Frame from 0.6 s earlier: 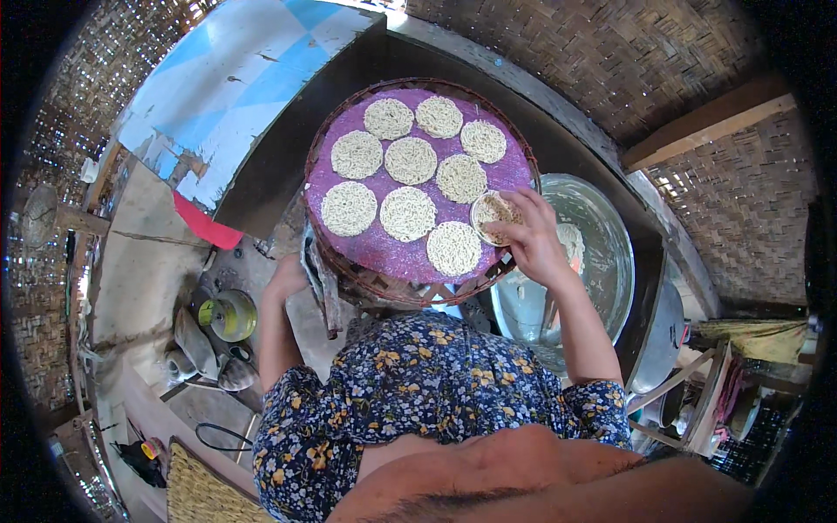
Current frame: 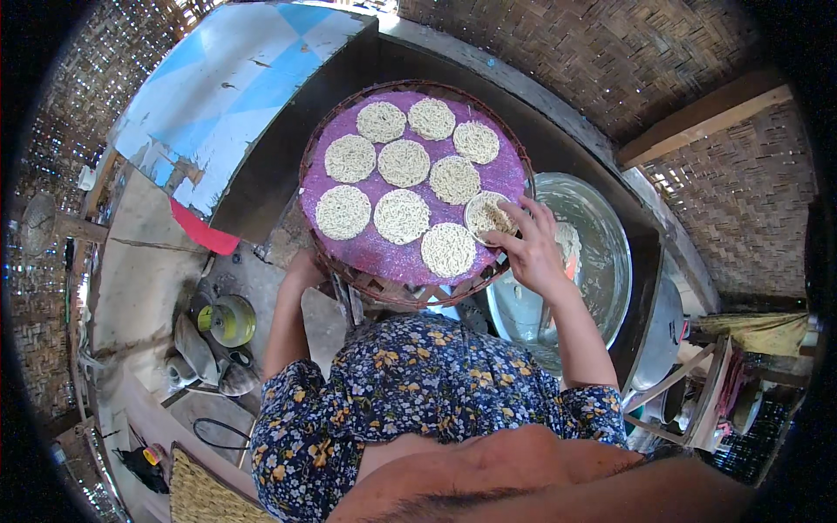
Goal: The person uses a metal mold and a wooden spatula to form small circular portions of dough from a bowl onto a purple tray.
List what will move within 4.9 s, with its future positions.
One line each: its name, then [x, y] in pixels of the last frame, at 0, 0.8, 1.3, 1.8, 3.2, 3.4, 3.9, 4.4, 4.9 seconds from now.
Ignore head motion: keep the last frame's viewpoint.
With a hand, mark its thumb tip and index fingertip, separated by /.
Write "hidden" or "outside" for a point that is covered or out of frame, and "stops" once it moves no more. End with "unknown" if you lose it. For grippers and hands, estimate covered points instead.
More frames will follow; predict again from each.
round ring mold: [492, 218] [490, 219] [490, 218] [517, 264] hidden hidden hidden hidden hidden
purple mesh tray with dough rounds: [413, 187] [413, 187] [413, 187] [413, 187] [405, 171] [405, 172] [402, 171] [417, 177] [437, 189]
left hand: [328, 271]/[324, 260] [343, 258]/[337, 232] [341, 241]/[336, 217] unknown
right hand: [513, 247]/[493, 238] [520, 216]/[526, 220] [521, 213]/[527, 213] [538, 260]/[544, 258] [506, 163]/[518, 166] [499, 164]/[512, 164] [499, 161]/[512, 162] [519, 173]/[529, 169] [530, 187]/[544, 195]

